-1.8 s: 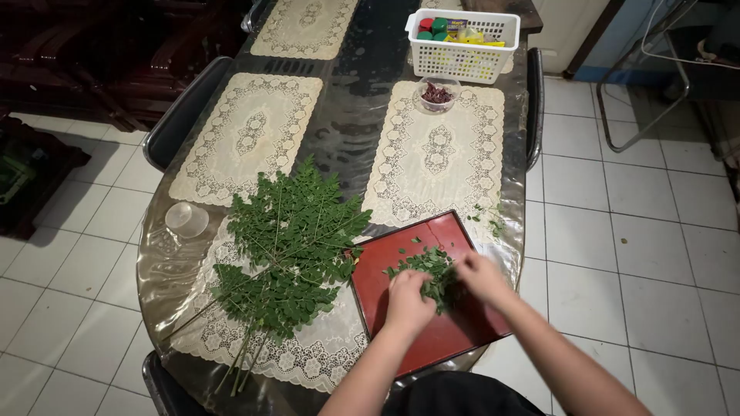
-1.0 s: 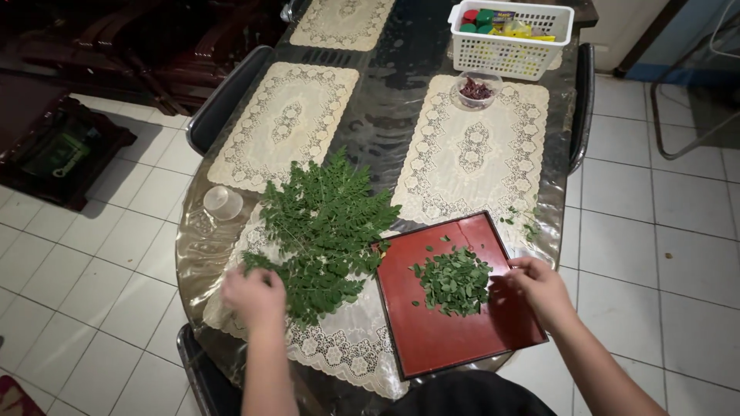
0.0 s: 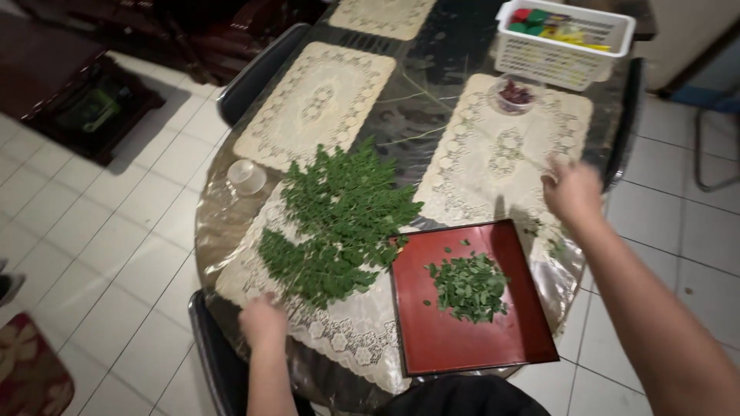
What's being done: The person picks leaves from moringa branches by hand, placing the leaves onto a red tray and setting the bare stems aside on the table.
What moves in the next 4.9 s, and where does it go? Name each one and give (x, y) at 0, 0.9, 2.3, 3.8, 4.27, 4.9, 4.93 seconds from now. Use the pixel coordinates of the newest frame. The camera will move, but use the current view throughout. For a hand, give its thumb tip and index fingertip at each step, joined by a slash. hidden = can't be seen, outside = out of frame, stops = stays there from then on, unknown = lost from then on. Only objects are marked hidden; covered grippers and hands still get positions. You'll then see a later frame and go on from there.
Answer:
bare moringa stem: (474, 127) (477, 146) stops
leafy moringa branch: (327, 231) (221, 135) (413, 166) (354, 229) stops
small moringa sprig: hidden hidden (475, 280) (476, 299) (471, 277) stops
left hand: (276, 306)/(273, 297) (278, 239)/(277, 239) (377, 232)/(375, 260) (475, 278)/(483, 289) (480, 285)/(474, 268) (464, 280)/(461, 275) (463, 280)/(460, 275)
right hand: (544, 181)/(545, 168) (481, 274)/(478, 268) (498, 287)/(494, 292) (482, 291)/(480, 281) (490, 273)/(490, 271) (469, 283)/(471, 278) (470, 283)/(472, 279)

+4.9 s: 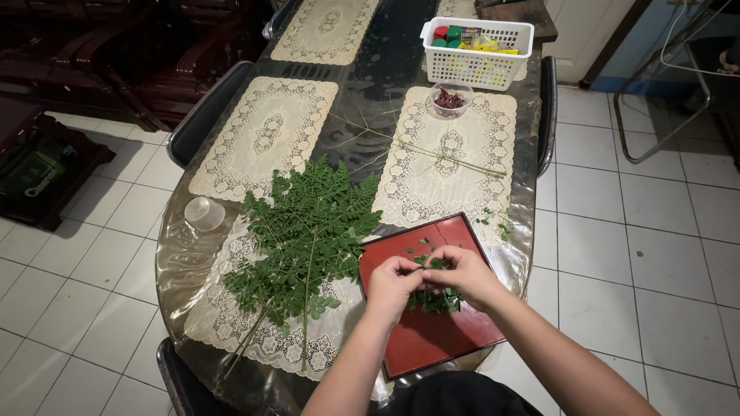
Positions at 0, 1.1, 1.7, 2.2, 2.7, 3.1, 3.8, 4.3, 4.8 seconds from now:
small moringa sprig: (431, 270) (424, 272) (422, 271) (423, 272) (423, 278) (415, 271) (429, 269) (425, 275) (421, 272)
left hand: (423, 272)/(420, 268) (416, 271)/(413, 268) (421, 273)/(417, 269) (413, 275)/(411, 270) (425, 286)/(421, 280) (407, 272)/(406, 269) (425, 277)/(423, 264) (414, 274)/(414, 270) (418, 274)/(415, 273)
right hand: (428, 273)/(429, 269) (436, 265)/(437, 267) (423, 276)/(421, 272) (440, 255)/(431, 260) (428, 267)/(439, 286) (502, 205)/(507, 216) (439, 269)/(435, 265) (440, 271)/(438, 266) (426, 274)/(429, 277)

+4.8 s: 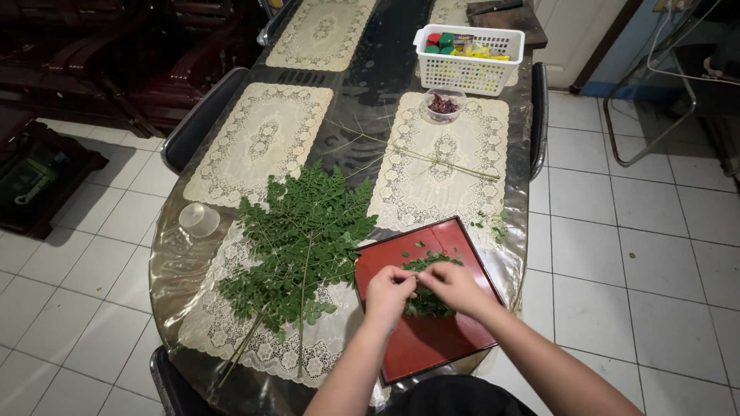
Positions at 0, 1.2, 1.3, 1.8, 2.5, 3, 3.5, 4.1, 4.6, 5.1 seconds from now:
leafy moringa branch: (309, 244) (304, 227) (319, 205) (409, 163) (474, 196) (467, 198) (461, 197) (373, 180) (311, 232) (311, 232)
left hand: (414, 278)/(412, 277) (304, 273)/(302, 278) (320, 265)/(326, 276) (394, 262)/(398, 257) (419, 268)/(416, 267) (416, 270)/(412, 269) (414, 267)/(410, 266) (338, 255)/(338, 255) (401, 260)/(403, 252) (429, 271)/(438, 274)
right hand: (423, 278)/(426, 281) (428, 268)/(427, 255) (424, 271)/(424, 261) (431, 268)/(426, 273) (429, 282)/(422, 275) (422, 280)/(419, 281) (429, 283)/(428, 288) (452, 288)/(448, 295) (448, 264)/(441, 268) (451, 259)/(432, 255)

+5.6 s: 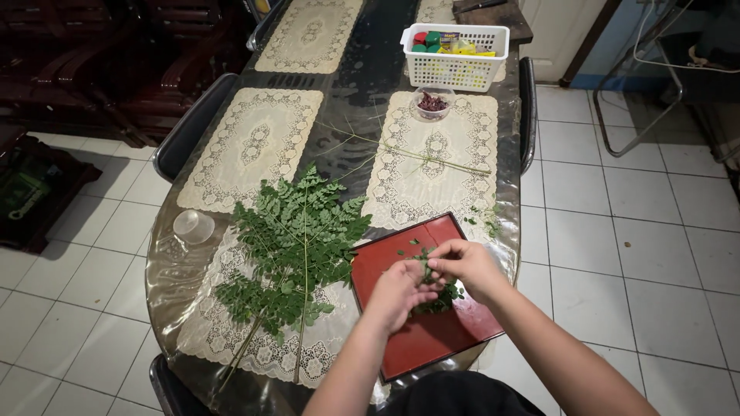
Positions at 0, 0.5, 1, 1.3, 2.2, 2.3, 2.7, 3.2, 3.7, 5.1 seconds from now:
small moringa sprig: (425, 270) (424, 268) (414, 270) (416, 272) (425, 271) (419, 274) (423, 276) (424, 271) (412, 277) hidden
left hand: (417, 264)/(427, 264) (418, 273)/(418, 269) (399, 268)/(398, 265) (408, 271)/(406, 268) (417, 275)/(422, 272) (412, 274)/(417, 270) (413, 270)/(407, 269) (418, 270)/(419, 268) (398, 270)/(398, 268) (309, 289)/(303, 281)
right hand: (432, 263)/(431, 259) (425, 273)/(423, 266) (424, 262)/(421, 250) (421, 268)/(422, 269) (451, 246)/(455, 255) (475, 221)/(473, 234) (445, 256)/(439, 243) (431, 269)/(428, 263) (440, 267)/(433, 251) (465, 226)/(472, 201)

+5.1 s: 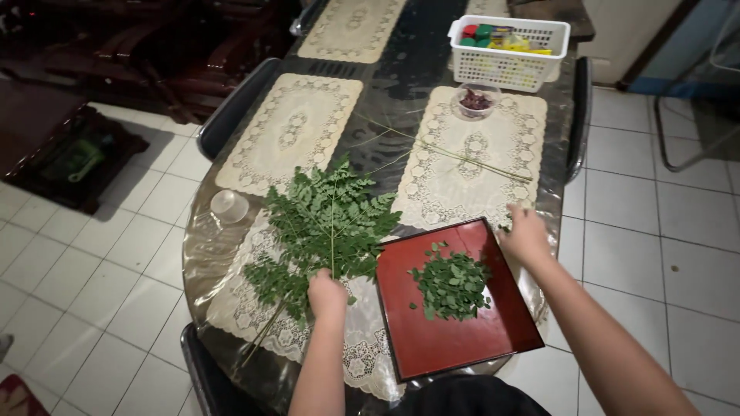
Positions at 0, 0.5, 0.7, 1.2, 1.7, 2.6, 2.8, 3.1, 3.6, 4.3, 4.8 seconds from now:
leafy moringa branch: (332, 229) (453, 202) (469, 208) (477, 229) (353, 200) (338, 226) stops
small moringa sprig: hidden hidden hidden hidden (480, 283) (459, 279) (459, 277) (452, 269) (452, 276) (449, 273) (442, 273)
left hand: (333, 279)/(328, 270) (379, 271)/(380, 261) (415, 252)/(400, 233) (442, 250)/(433, 253) (330, 229)/(327, 235) (452, 275)/(455, 281) (446, 264)/(458, 274) (461, 286)/(450, 258) (447, 276)/(447, 272) (438, 272)/(437, 269) (428, 268)/(427, 264)
right hand: (500, 232)/(510, 207) (435, 243)/(431, 227) (442, 250)/(442, 248) (461, 270)/(460, 282) (489, 277)/(487, 289) (466, 287)/(454, 267) (461, 274)/(457, 264) (462, 267)/(465, 263) (454, 278)/(454, 272) (444, 276)/(444, 269) (460, 258)/(454, 252)

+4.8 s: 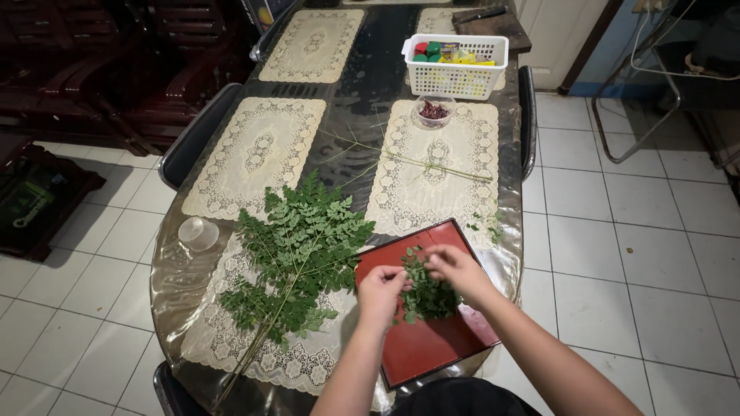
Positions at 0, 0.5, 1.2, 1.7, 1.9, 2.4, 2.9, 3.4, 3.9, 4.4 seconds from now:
left hand: (404, 271)/(402, 267) (402, 276)/(400, 274) (426, 281)/(426, 272) (425, 279)/(425, 278) (421, 278)/(424, 278) (422, 281)/(423, 282) (418, 282)/(421, 282) (414, 272)/(419, 277) (420, 281)/(423, 282) (409, 279)/(408, 280)
right hand: (434, 258)/(427, 253) (440, 265)/(440, 265) (429, 268)/(431, 284) (441, 252)/(429, 274) (435, 282)/(424, 267) (435, 283)/(441, 281) (482, 220)/(480, 228) (428, 280)/(422, 272) (430, 282)/(428, 277) (433, 273)/(426, 262)

